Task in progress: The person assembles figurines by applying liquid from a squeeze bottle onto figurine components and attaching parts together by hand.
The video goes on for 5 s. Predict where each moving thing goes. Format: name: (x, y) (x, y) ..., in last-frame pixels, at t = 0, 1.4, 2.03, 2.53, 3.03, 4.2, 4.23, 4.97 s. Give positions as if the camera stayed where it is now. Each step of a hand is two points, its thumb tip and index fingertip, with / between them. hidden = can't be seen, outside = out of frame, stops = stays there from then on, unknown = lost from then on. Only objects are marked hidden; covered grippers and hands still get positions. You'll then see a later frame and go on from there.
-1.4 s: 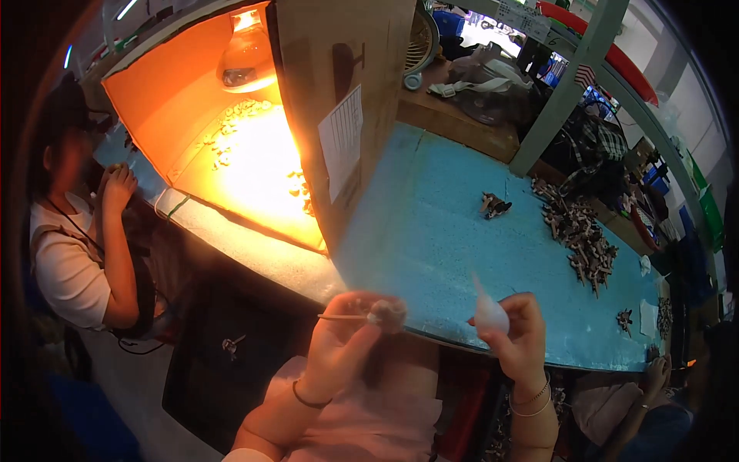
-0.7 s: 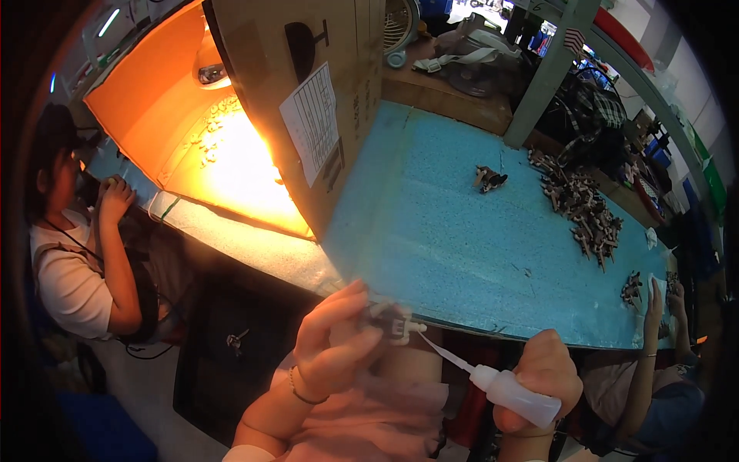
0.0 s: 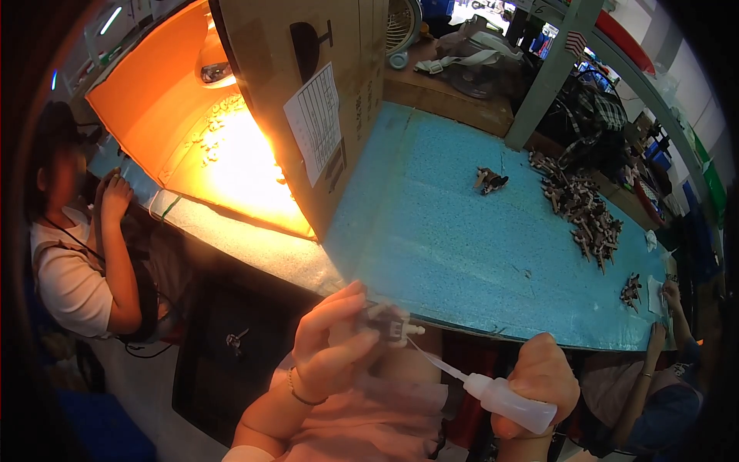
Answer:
translucent squeeze bottle: (510, 404) (523, 390) (514, 397) (506, 264) (489, 223) (477, 219) stops
brown and beige figurine: (389, 325) (377, 326) (381, 329) (355, 316) (294, 297) (241, 312) (247, 312) (367, 337)
small beige plastic part: hidden hidden hidden hidden hidden (243, 243) (249, 250) (371, 319)
left hand: (386, 341)/(368, 339) (380, 341)/(359, 319) (379, 342)/(358, 329) (363, 333)/(339, 305) (289, 311)/(283, 287) (228, 314)/(238, 294) (233, 315)/(243, 295) (353, 352)/(360, 323)
right hand: (482, 441)/(508, 392) (494, 444)/(527, 380) (484, 445)/(516, 384) (502, 269)/(507, 260) (471, 224)/(486, 215) (253, 241)/(247, 230) (261, 251)/(253, 238) (390, 319)/(387, 313)

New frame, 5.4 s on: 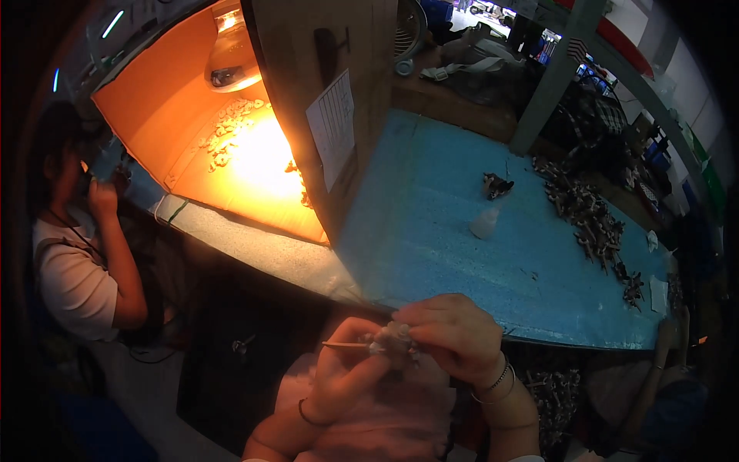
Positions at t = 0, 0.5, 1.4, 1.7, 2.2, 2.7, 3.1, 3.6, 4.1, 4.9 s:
brown and beige figurine: (393, 344) (379, 333) (438, 345) (444, 353) (442, 347) (444, 351) (477, 357) hidden hidden hidden
brown and beige figurine: (497, 186) (497, 186) (497, 186) (497, 186) (497, 186) (497, 186) (497, 186) (497, 186) (497, 197) (392, 305)
small beige plastic part: (398, 328) (396, 318) (441, 323) (442, 331) (445, 326) (441, 338) hidden hidden hidden hidden
left hand: (378, 359)/(380, 334) (391, 341)/(366, 320) (419, 341)/(416, 322) (420, 341)/(430, 326) (449, 386)/(433, 317) (437, 383)/(414, 334) (449, 383)/(458, 331) (446, 374)/(461, 344) (453, 373)/(465, 350) (385, 317)/(388, 289)
right hand: (418, 335)/(412, 329) (409, 342)/(414, 330) (428, 376)/(445, 313) (434, 389)/(446, 322) (432, 382)/(437, 317) (444, 373)/(439, 321) (469, 376)/(484, 341) (571, 361)/(582, 356) (501, 203)/(498, 185) (483, 238)/(502, 217)

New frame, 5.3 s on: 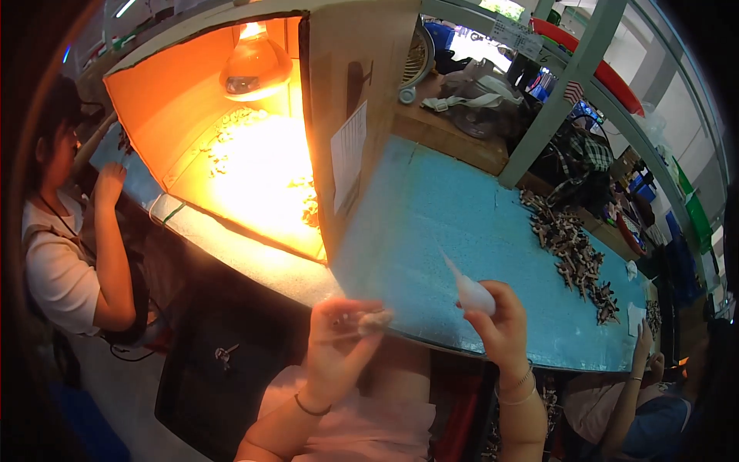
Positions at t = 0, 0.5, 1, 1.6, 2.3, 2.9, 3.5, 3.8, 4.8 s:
translucent squeeze bottle: (475, 296) (520, 397) (504, 398) (509, 408) (503, 402) (516, 391) (507, 391) (520, 373) (449, 226)
brown and beige figurine: (367, 322) (391, 339) (396, 342) (392, 342) (387, 338) (386, 342) (390, 342) (384, 337) (260, 324)
left hand: (377, 332)/(358, 299) (386, 345)/(371, 348) (390, 347)/(377, 350) (386, 346)/(375, 348) (397, 353)/(368, 335) (393, 356)/(367, 335) (396, 358)/(369, 337) (393, 353)/(361, 333) (281, 337)/(248, 320)
right hand: (461, 313)/(471, 294) (500, 438)/(525, 386) (462, 431)/(496, 389) (487, 450)/(512, 398) (474, 440)/(507, 391) (502, 431)/(522, 378) (489, 432)/(514, 377) (495, 417)/(518, 364) (326, 300)/(330, 293)

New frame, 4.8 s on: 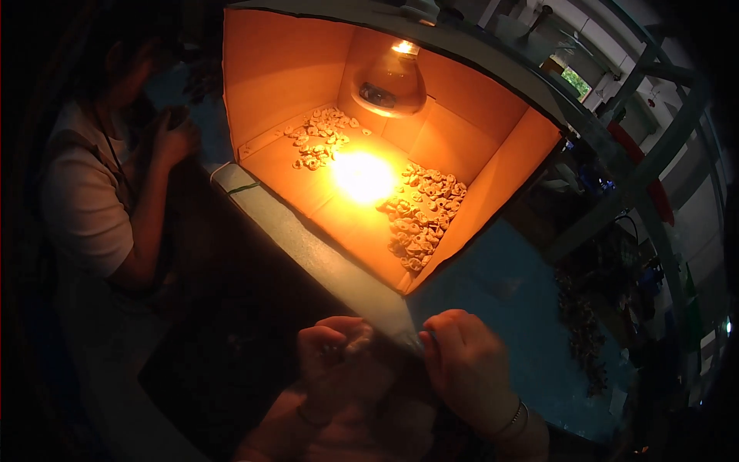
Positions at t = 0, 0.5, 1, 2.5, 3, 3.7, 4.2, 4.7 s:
brown and beige figurine: (351, 342) (311, 347) (348, 343) (454, 380) (454, 377) (454, 373) (484, 399) (477, 397)
small beige plastic part: hidden hidden (383, 302) (470, 368) (471, 366) (468, 363) (489, 383) (481, 381)
left hand: (371, 358)/(337, 334) (323, 354)/(290, 337) (350, 360)/(335, 331) (451, 386)/(449, 369) (450, 383)/(448, 365) (448, 386)/(445, 364) (475, 433)/(490, 373) (472, 426)/(482, 359)
right hand: (430, 334)/(436, 329) (394, 217)/(398, 219) (379, 311)/(380, 296) (477, 390)/(489, 377) (479, 385)/(490, 375) (451, 390)/(482, 367) (467, 427)/(496, 378) (458, 421)/(483, 370)

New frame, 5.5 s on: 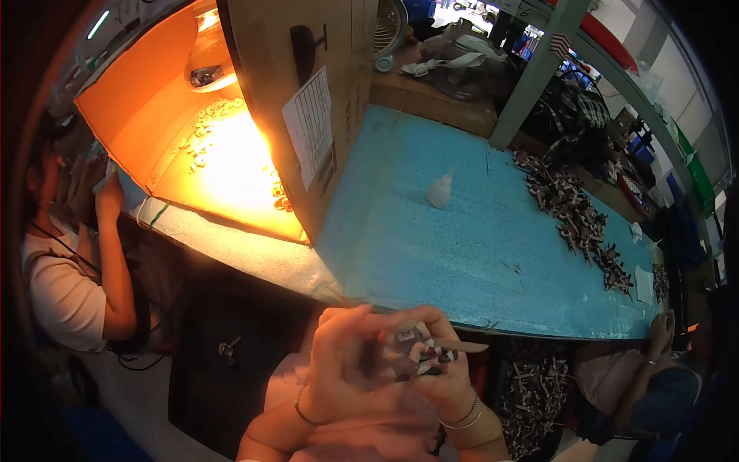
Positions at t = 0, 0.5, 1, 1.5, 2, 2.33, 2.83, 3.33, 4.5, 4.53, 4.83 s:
translucent squeeze bottle: (440, 191) (440, 191) (440, 191) (440, 191) (440, 191) (440, 191) (440, 191) (440, 191) (541, 319) (545, 325) (512, 395)
brown and beige figurine: (416, 350) (408, 361) (441, 363) hidden hidden hidden hidden hidden hidden hidden hidden
brown and beige figurine: hidden hidden hidden hidden hidden (570, 237) (530, 223) (399, 297) (382, 325) stops
left hand: (411, 383)/(355, 299) (402, 390)/(372, 324) (419, 386)/(420, 331) (422, 376)/(436, 346) (423, 377)/(431, 351) (423, 372)/(428, 353) (433, 335)/(442, 321) (378, 300)/(393, 282) (386, 336)/(365, 309) (383, 334)/(363, 311) (373, 329)/(363, 322)
right hand: (418, 375)/(406, 312) (407, 392)/(429, 314) (444, 385)/(467, 347) (527, 383)/(538, 367) (597, 234)/(609, 227) (564, 232)/(575, 225) (538, 237)/(541, 229) (446, 232)/(457, 203) (545, 340)/(536, 299) (552, 353)/(541, 308) (489, 435)/(517, 377)

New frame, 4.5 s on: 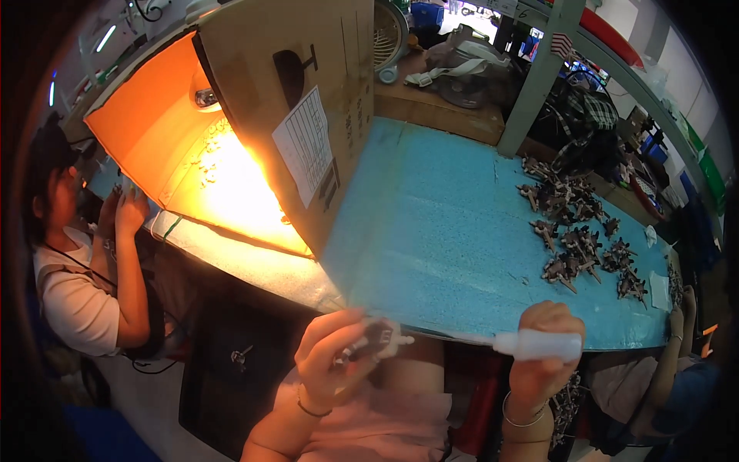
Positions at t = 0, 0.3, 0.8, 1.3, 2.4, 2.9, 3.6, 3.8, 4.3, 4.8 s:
translucent squeeze bottle: (539, 344) (497, 417) (484, 415) (489, 422) (482, 415) (482, 402) (491, 385) (469, 269) (421, 217) (421, 217)
brown and beige figurine: (380, 340) (379, 338) (377, 341) (373, 338) (358, 339) (358, 337) (352, 333) (338, 332) (272, 322) (234, 329)
left hand: (380, 348)/(359, 325) (371, 342)/(358, 337) (371, 345)/(355, 342) (370, 345)/(351, 339) (371, 352)/(342, 326) (368, 350)/(340, 324) (363, 344)/(338, 320) (349, 340)/(326, 317) (277, 337)/(270, 313) (234, 340)/(231, 313)
right hand: (545, 373)/(540, 324) (474, 454)/(508, 397) (452, 446)/(489, 398) (463, 458)/(495, 404) (457, 458)/(491, 399) (460, 449)/(496, 385) (464, 414)/(499, 359) (463, 282)/(477, 260) (426, 239)/(436, 224) (292, 224)/(294, 211)

